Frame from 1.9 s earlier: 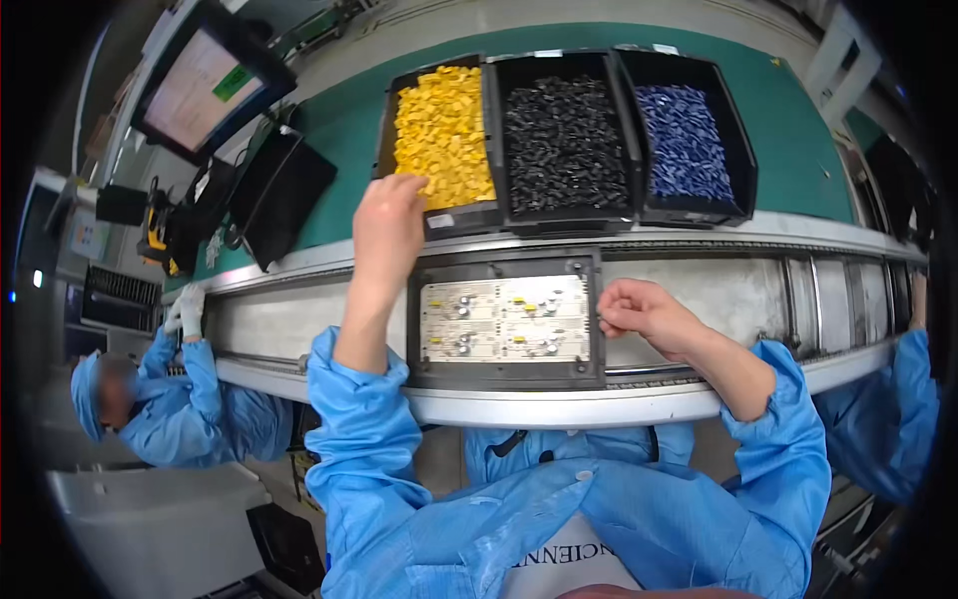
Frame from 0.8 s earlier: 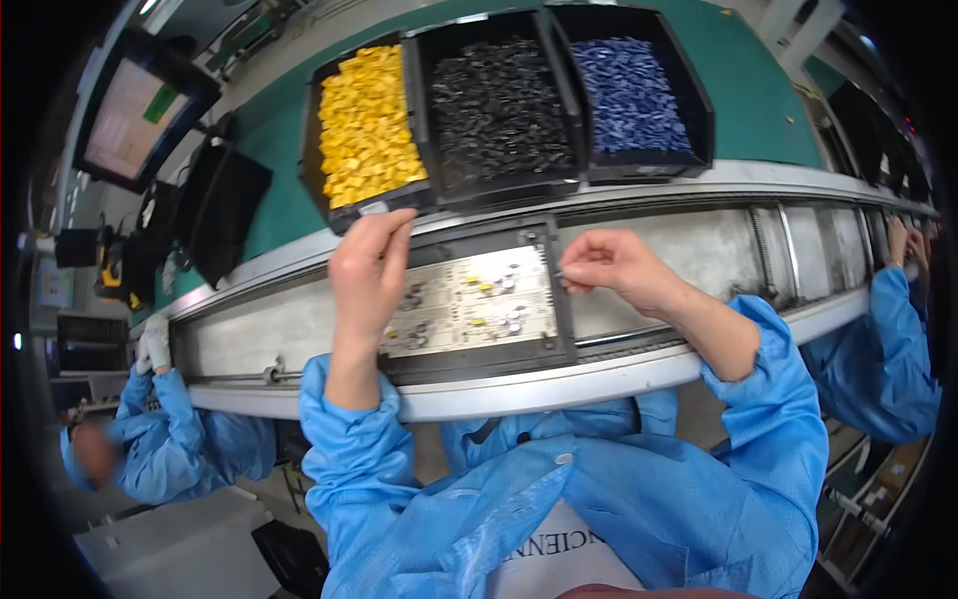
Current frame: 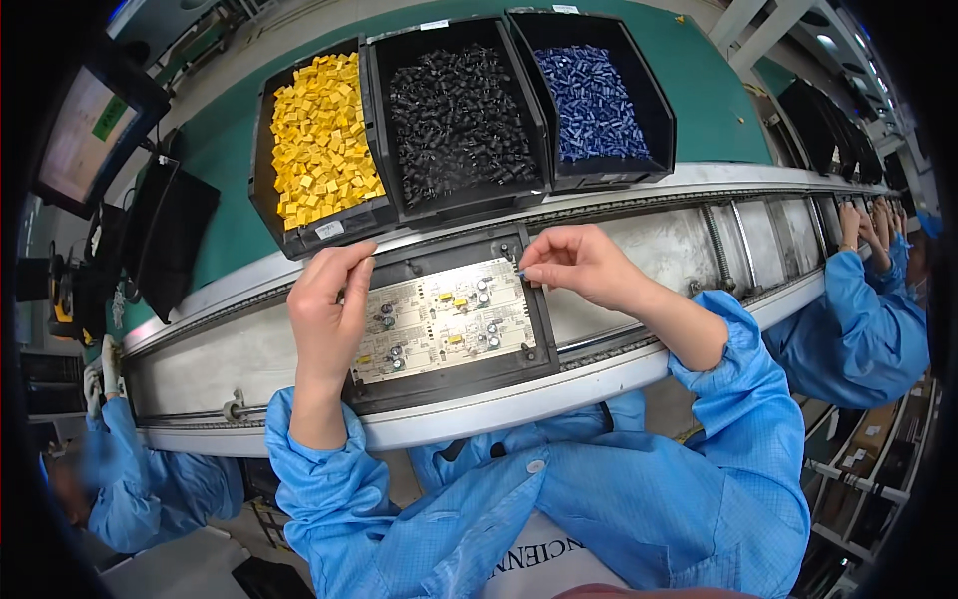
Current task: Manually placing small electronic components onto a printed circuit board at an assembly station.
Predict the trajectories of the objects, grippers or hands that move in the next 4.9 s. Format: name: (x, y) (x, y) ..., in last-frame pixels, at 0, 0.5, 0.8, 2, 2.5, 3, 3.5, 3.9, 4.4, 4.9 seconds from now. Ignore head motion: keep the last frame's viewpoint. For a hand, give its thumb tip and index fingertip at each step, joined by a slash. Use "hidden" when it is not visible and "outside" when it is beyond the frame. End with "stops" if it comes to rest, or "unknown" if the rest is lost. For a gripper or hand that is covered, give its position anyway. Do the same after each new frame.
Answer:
yellow box capacitor: hidden hidden hidden (471, 312) (519, 328) (509, 331) (498, 335) stops
yellow box capacitor: hidden hidden hidden hidden hidden hidden hidden (332, 168) (339, 257) (344, 262)
small blue capacitor: (519, 271) (499, 279) (503, 282) hidden hidden hidden hidden hidden hidden hidden
small blue capacitor: hidden hidden hidden hidden (562, 224) (550, 238) (554, 257) (530, 280) (539, 289) (523, 319)
left hand: (365, 263)/(366, 249) (387, 269)/(390, 257) (390, 273)/(394, 261) (445, 310)/(457, 297) (482, 337)/(487, 326) (484, 342)/(492, 332) (319, 176)/(321, 161) (325, 169)/(317, 163) (338, 256)/(334, 244) (349, 266)/(343, 251)
right hand: (526, 274)/(521, 271) (509, 282)/(510, 277) (513, 284)/(514, 277) (583, 135)/(580, 121) (572, 228)/(567, 214) (562, 244)/(556, 232) (555, 254)/(552, 258) (535, 285)/(521, 274) (546, 293)/(537, 287) (539, 321)/(535, 313)

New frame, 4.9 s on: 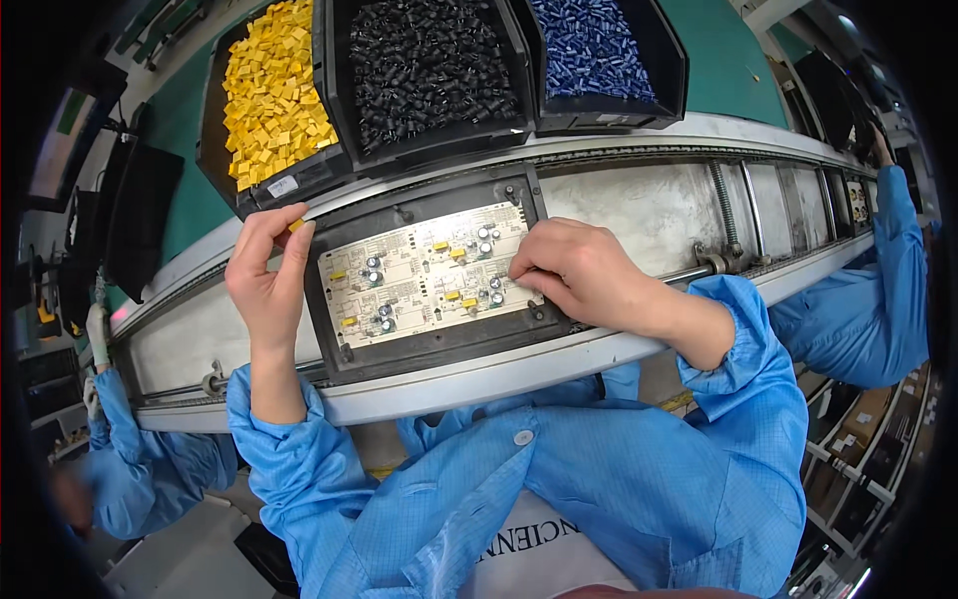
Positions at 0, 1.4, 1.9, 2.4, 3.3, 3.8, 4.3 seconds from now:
yellow box capacitor: (296, 225) (302, 228) (345, 253) (376, 261) (389, 265) (397, 267) (397, 267)
small blue capacitor: hidden hidden hidden hidden (581, 153) (502, 239) (491, 227)
left hand: (308, 226)/(301, 210) (316, 230)/(310, 214) (340, 255)/(344, 239) (373, 266)/(368, 258) (386, 275)/(388, 273) (286, 175)/(287, 159) (295, 126)/(292, 113)
right hand: (527, 281)/(523, 272) (532, 282)/(533, 271) (567, 220)/(566, 213) (584, 84)/(579, 65) (587, 131)/(569, 143) (510, 242)/(498, 234) (500, 228)/(488, 221)

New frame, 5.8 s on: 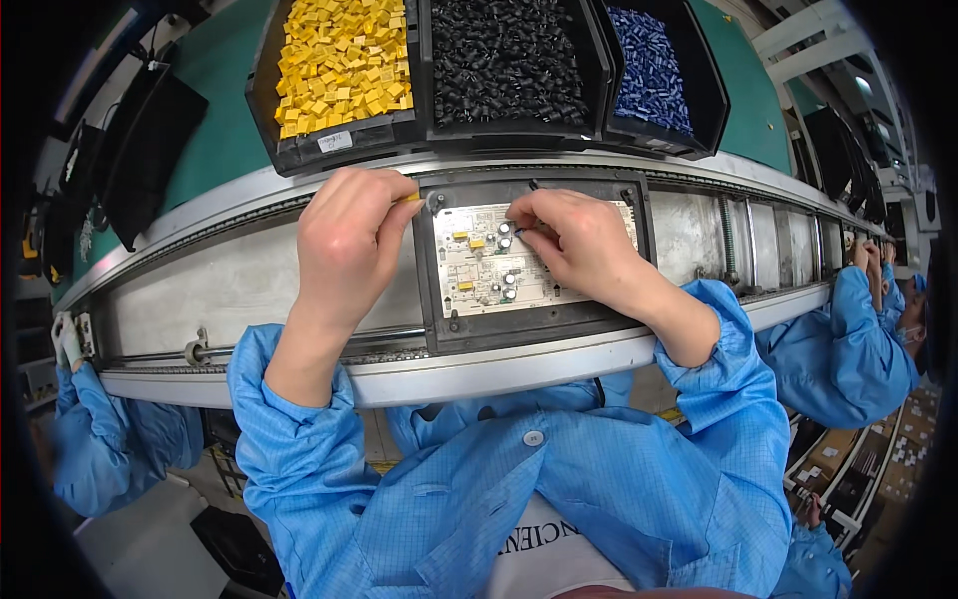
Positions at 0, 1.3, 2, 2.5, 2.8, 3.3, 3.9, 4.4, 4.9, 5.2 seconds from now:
yellow box capacitor: (412, 198) (528, 280) (536, 276) (466, 295) stops
small blue capacitor: hidden hidden (593, 219) (580, 242) (578, 261) (577, 263) (566, 259) hidden hidden hidden
left hand: (411, 201)/(406, 194) (488, 283)/(489, 273) (487, 290)/(495, 280) (482, 260)/(486, 242) (482, 258)/(486, 240) (483, 259)/(491, 241) (485, 269)/(499, 255) (402, 257)/(417, 255) (457, 116)/(471, 109) (464, 95)/(465, 93)
right hand: (528, 232)/(515, 215) (650, 102)/(651, 95) (600, 223)/(585, 214) (584, 244)/(565, 240) (584, 263)/(576, 255) (586, 267)/(578, 248) (577, 266)/(575, 253) (563, 106)/(560, 95) (516, 74)/(513, 66) (541, 141)/(536, 128)

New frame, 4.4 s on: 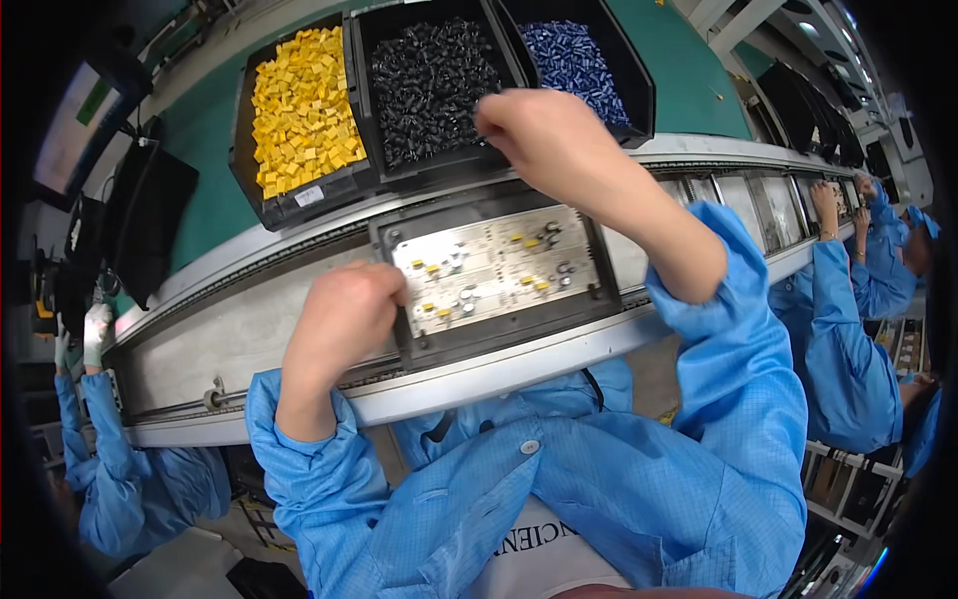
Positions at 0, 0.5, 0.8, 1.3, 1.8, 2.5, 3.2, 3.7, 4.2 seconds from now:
small black capacitor: hidden hidden hidden (499, 217) (512, 227) (538, 225) stops
small black capacitor: hidden hidden hidden (440, 193) (416, 212) (423, 243) (435, 240) (442, 240) (445, 237)
left hand: (381, 299)/(394, 296) (403, 167)/(414, 159) (410, 145)/(412, 143) (426, 203)/(436, 186) (406, 220)/(410, 207) (409, 249)/(418, 236) (421, 254)/(438, 230) (429, 254)/(444, 235) (437, 252)/(448, 228)
right hand: (497, 137)/(492, 128) (454, 116)/(452, 109) (481, 174)/(475, 163) (513, 221)/(516, 216) (517, 220)/(528, 214) (472, 153)/(494, 145) (459, 131)/(448, 128) (445, 135)/(439, 131) (435, 130)/(437, 121)

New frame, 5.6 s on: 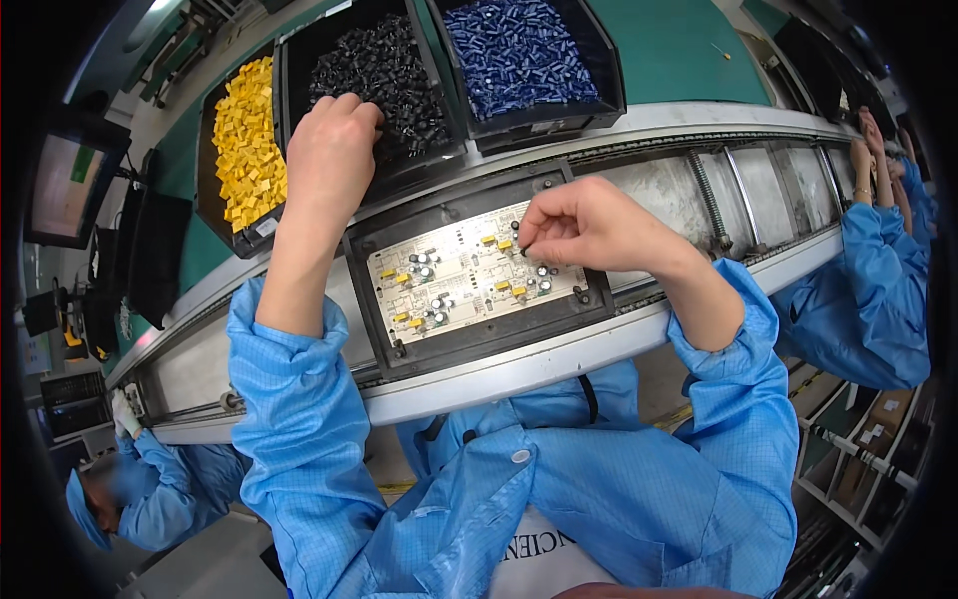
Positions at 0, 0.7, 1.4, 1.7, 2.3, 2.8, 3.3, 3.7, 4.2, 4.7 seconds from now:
black carrier tray with circuit board: (476, 273) (476, 273) (476, 273) (476, 273) (476, 273) (503, 260) (503, 264) (503, 264) (572, 239) (796, 174)
black carrier tray with circuit board: hidden hidden hidden hidden (162, 379) (162, 379) (162, 379) (162, 383) (163, 383) (213, 357)
small black capacitor: (524, 250) (534, 267) hidden hidden hidden hidden (568, 257) (568, 257) (568, 257) hidden
small black capacitor: hidden (385, 222) (432, 298) (433, 297) (448, 293) (456, 290) (466, 287) (466, 287) (466, 287) hidden
left hand: (371, 129)/(371, 123) (378, 231)/(379, 217) (414, 305)/(428, 293) (414, 307)/(424, 297) (436, 296)/(449, 288) (455, 299)/(479, 281) (258, 319)/(254, 303) (192, 396)/(178, 390) (193, 395)/(179, 388) (260, 376)/(247, 363)
right hand: (533, 255)/(528, 245) (540, 265)/(556, 256) (536, 268)/(559, 254) (528, 254)/(549, 237) (534, 255)/(551, 236) (543, 243)/(557, 228) (556, 226)/(557, 223) (395, 435)/(370, 388) (452, 361)/(461, 311) (588, 250)/(609, 228)

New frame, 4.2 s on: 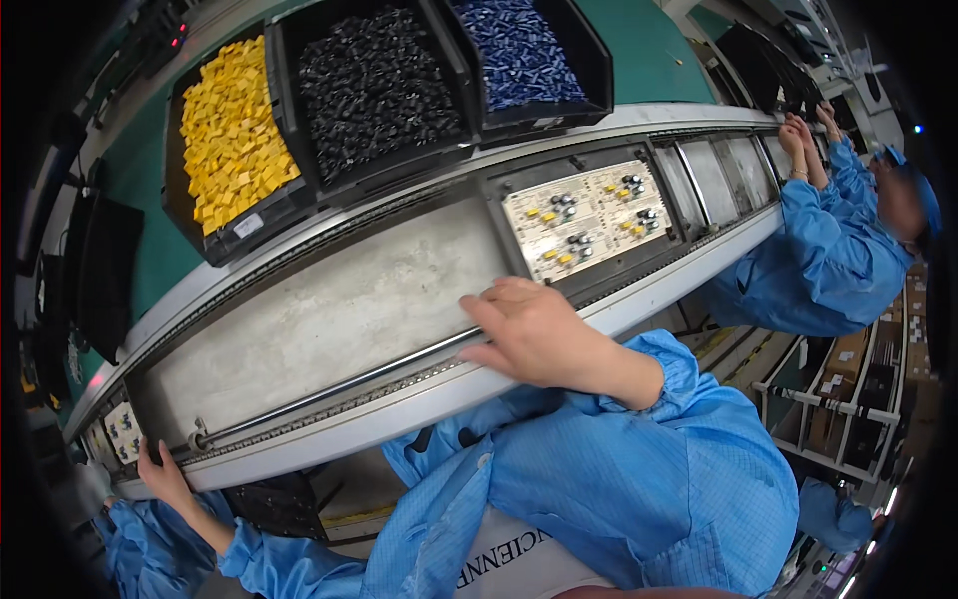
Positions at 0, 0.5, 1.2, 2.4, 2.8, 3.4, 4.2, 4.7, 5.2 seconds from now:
black carrier tray with circuit board: (590, 220) (754, 159) stops
black carrier tray with circuit board: (124, 431) (186, 389) (344, 303) stops
left hand: (158, 442)/(142, 436) (241, 407)/(225, 394) (474, 562)/(489, 556) unknown
right hand: (468, 356)/(470, 304) (581, 237)/(596, 216) (493, 253)/(490, 237) (465, 237)/(462, 223) (459, 239)/(460, 225) (434, 279)/(443, 257) (450, 279)/(455, 266) (452, 277)/(463, 266) (454, 279)/(468, 264)

